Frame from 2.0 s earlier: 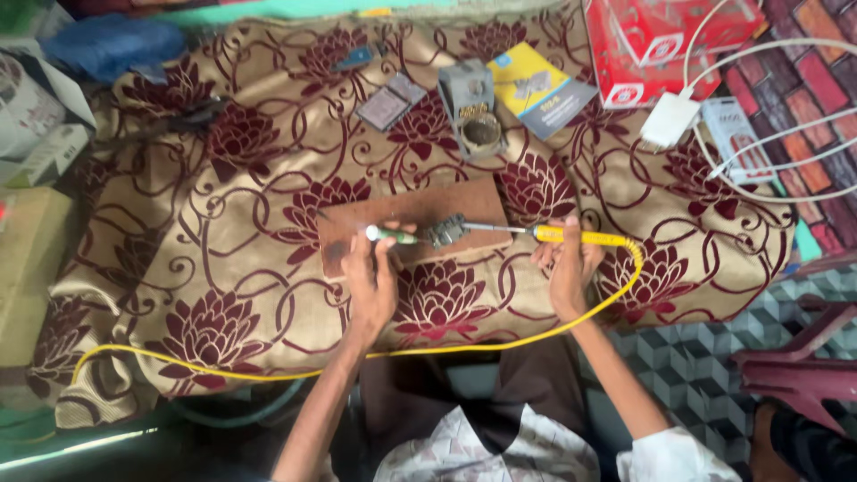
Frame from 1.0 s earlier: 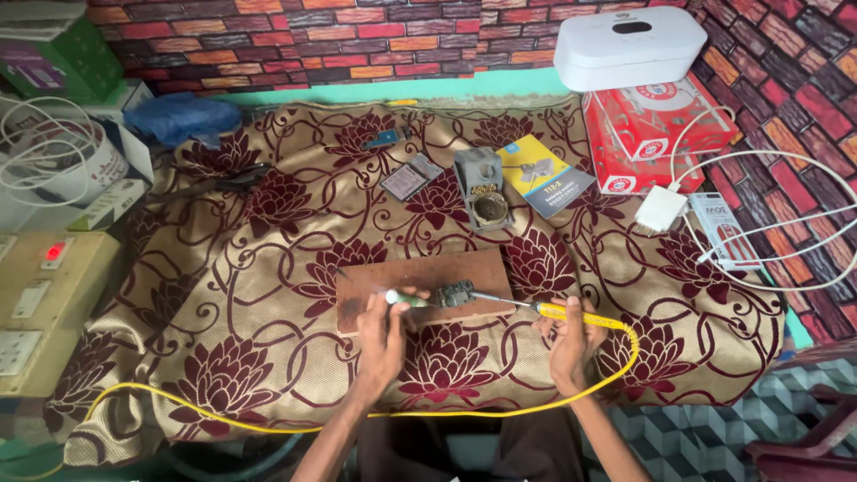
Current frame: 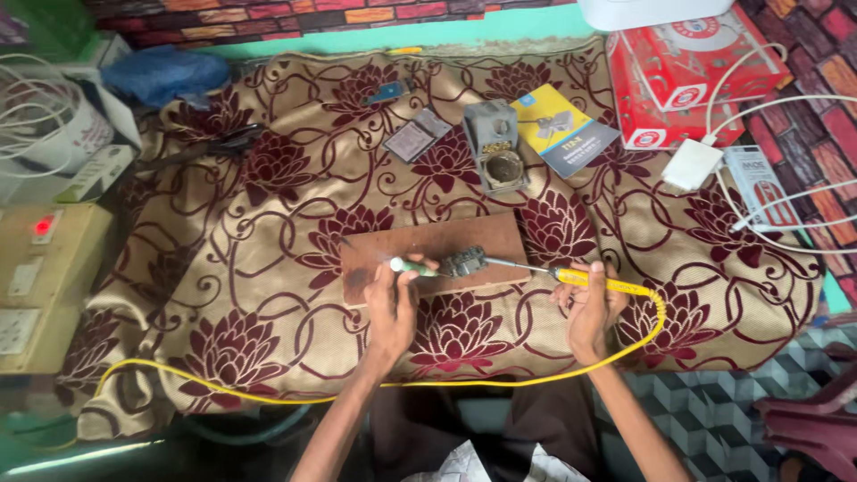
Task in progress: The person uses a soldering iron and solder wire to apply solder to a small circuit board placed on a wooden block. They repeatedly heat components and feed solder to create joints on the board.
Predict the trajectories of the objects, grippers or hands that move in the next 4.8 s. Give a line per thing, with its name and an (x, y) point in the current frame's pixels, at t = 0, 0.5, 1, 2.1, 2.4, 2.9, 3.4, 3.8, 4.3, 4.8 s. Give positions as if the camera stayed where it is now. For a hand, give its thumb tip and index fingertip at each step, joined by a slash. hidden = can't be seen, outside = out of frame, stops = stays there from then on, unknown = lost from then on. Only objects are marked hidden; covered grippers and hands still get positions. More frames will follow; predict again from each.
yellow soldering iron: (568, 276) (574, 247) (585, 255) (624, 301) (622, 302) (602, 325) (596, 328) (598, 327) (583, 323) (559, 355)
green screwdriver with white cap: (415, 268) (406, 307) (439, 335) (460, 300) (451, 301) (437, 322) (432, 326) (418, 328) (402, 331) (391, 349)
left hand: (408, 269)/(419, 261) (396, 308)/(410, 297) (429, 333)/(447, 322) (448, 301)/(460, 289) (441, 301)/(452, 288) (427, 322)/(440, 308) (418, 325)/(433, 312) (410, 327)/(422, 317) (392, 334)/(404, 322) (383, 350)/(393, 338)
right hand: (599, 270)/(576, 271) (604, 249)/(588, 235) (596, 248)/(588, 240) (664, 293)/(629, 293) (664, 295)/(630, 296) (628, 315)/(609, 321) (624, 314)/(603, 321) (637, 319)/(604, 318) (625, 321)/(592, 315) (587, 358)/(567, 347)

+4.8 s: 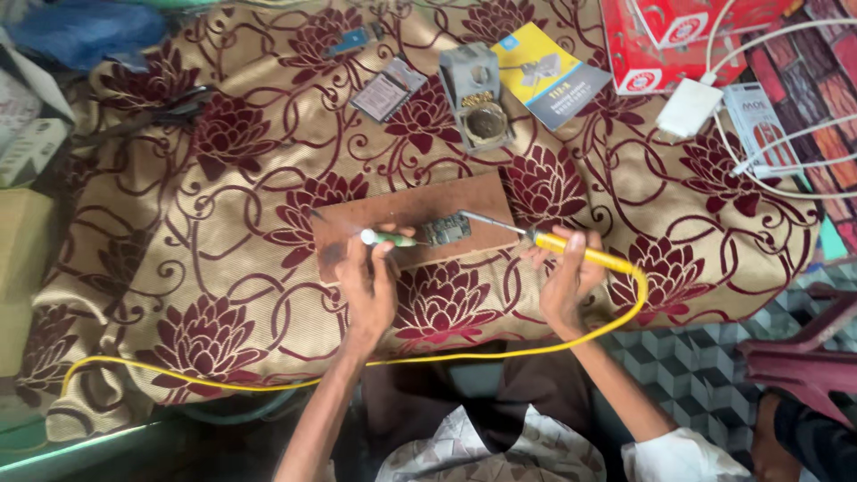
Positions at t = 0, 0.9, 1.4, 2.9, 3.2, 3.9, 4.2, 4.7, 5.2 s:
yellow soldering iron: (548, 241) (530, 256) (535, 257) stops
left hand: (383, 240)/(392, 229) (387, 240)/(396, 227) (391, 241)/(398, 226) (396, 237)/(411, 227) stops
right hand: (574, 238)/(555, 234) (548, 260)/(541, 252) (553, 259)/(545, 253) (555, 256)/(548, 248) (555, 258)/(547, 250) stops

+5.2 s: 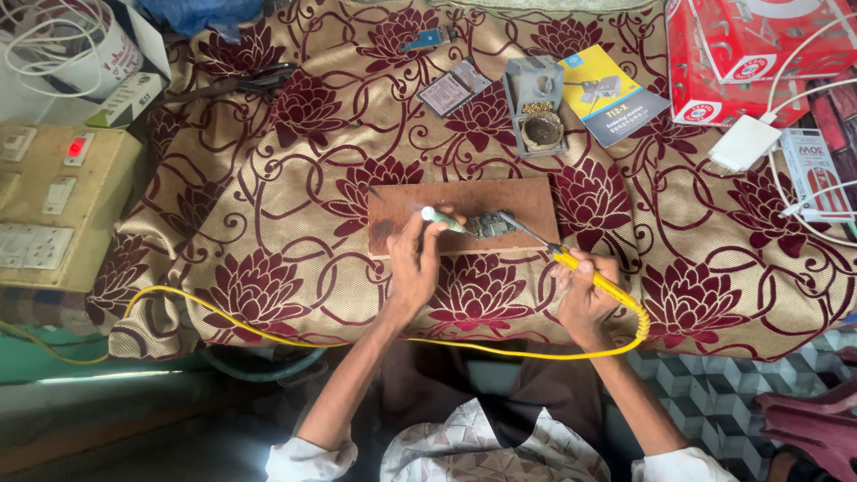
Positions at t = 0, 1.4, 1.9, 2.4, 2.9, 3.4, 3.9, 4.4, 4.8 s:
yellow soldering iron: (565, 258) (565, 259) (565, 256) (569, 257) (567, 257) (561, 261) (553, 264) (548, 245) (580, 249)
green screwdriver with white cap: (447, 221) (444, 218) (443, 217) (445, 217) (445, 218) (436, 219) (430, 222) stops
left hand: (437, 220)/(448, 211) (435, 217)/(445, 207) (435, 216)/(446, 206) (435, 215)/(446, 209) (436, 217)/(447, 210) (428, 220)/(438, 213) (421, 221)/(433, 212) (416, 214)/(433, 210) (417, 214)/(431, 210)
right hand: (581, 263)/(574, 259) (579, 262)/(574, 256) (582, 260)/(574, 256) (586, 261)/(579, 256) (583, 259)/(575, 256) (582, 263)/(574, 255) (570, 258)/(565, 251) (565, 234)/(560, 241) (624, 237)/(598, 239)

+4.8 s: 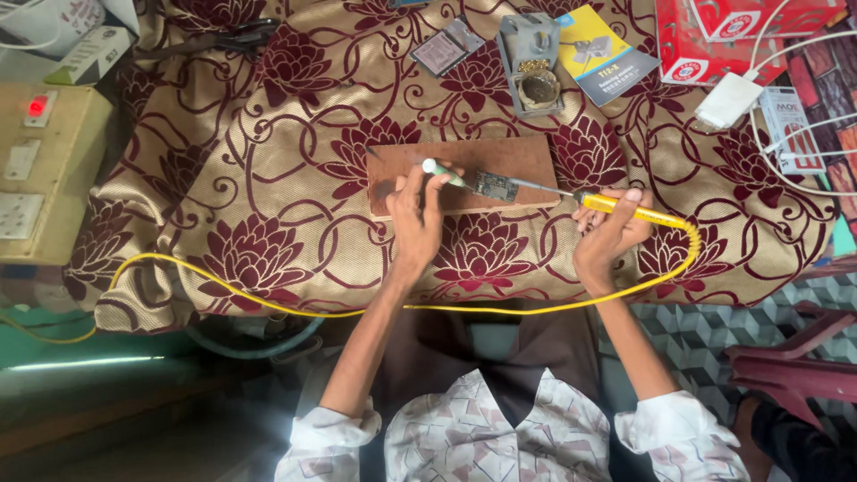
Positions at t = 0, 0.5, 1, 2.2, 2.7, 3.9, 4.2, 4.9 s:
yellow soldering iron: (595, 201) (588, 203) (587, 202) (576, 204) (570, 205) (565, 209) (562, 202) (568, 177)
right hand: (639, 185)/(611, 191) (619, 187)/(603, 194) (608, 194)/(599, 199) (602, 194)/(587, 196) (586, 203)/(578, 201) (580, 209)/(575, 209) (578, 199)/(575, 207) (581, 164)/(579, 187)

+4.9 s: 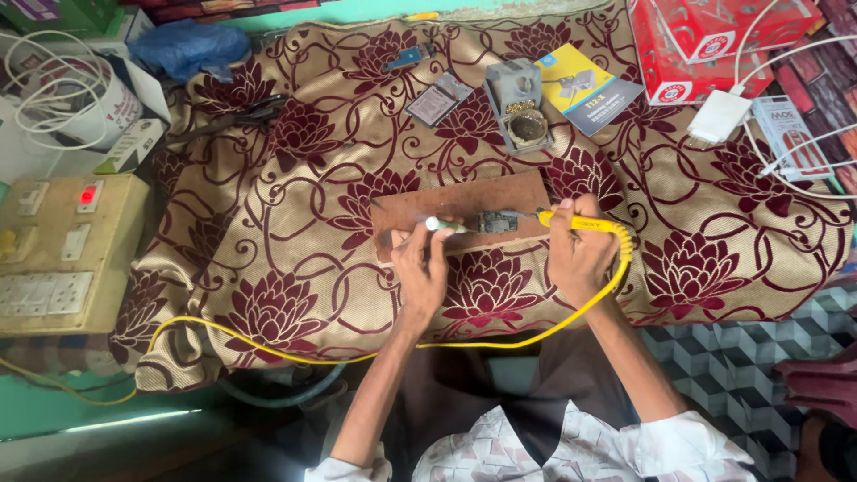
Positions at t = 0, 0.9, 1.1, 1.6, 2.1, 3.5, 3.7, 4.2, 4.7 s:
yellow soldering iron: (552, 218) (593, 247) (568, 245) (583, 255) (585, 246) (570, 264) (573, 261) (559, 272) (569, 263)
right hand: (562, 206)/(564, 227) (613, 259)/(610, 244) (583, 256)/(583, 246) (594, 264)/(595, 251) (606, 246)/(596, 241) (577, 277)/(578, 261) (588, 274)/(583, 257) (566, 285)/(564, 265) (589, 273)/(579, 259)

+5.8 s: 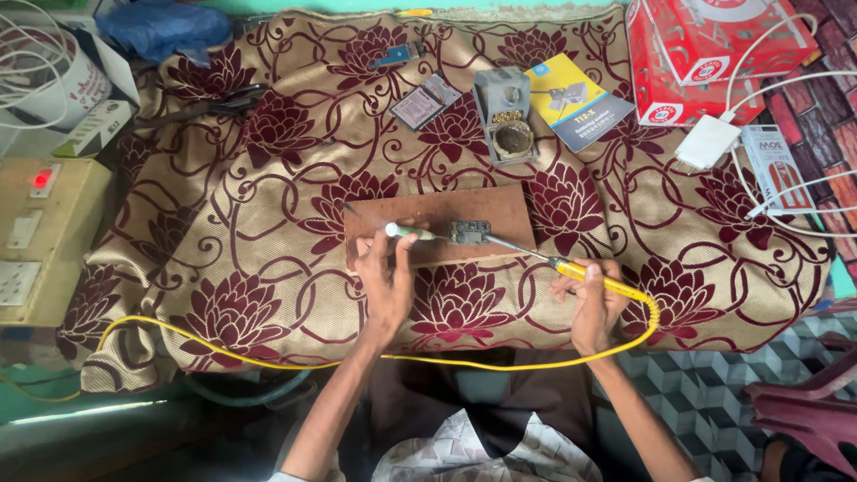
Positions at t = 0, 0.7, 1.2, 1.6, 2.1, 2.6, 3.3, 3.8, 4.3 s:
yellow soldering iron: (568, 269) (567, 267) (567, 267) (568, 260) (577, 270) (555, 254) (560, 288) (562, 279) (553, 282)
green screwdriver with white cap: (412, 232) (418, 237) (415, 236) (409, 236) (411, 234) (424, 237) (436, 241) (427, 242) (438, 233)
left hand: (408, 235)/(414, 224) (415, 240)/(421, 238) (409, 239)/(415, 234) (406, 238)/(407, 237) (406, 241)/(411, 228) (420, 241)/(420, 239) (423, 246)/(438, 228) (422, 244)/(430, 230) (426, 238)/(438, 227)
right hand: (595, 269)/(578, 265) (592, 264)/(574, 264) (592, 263)/(574, 263) (592, 268)/(578, 254) (604, 272)/(590, 265) (574, 255)/(565, 249) (582, 293)/(571, 282) (585, 279)/(575, 277) (574, 283)/(566, 279)

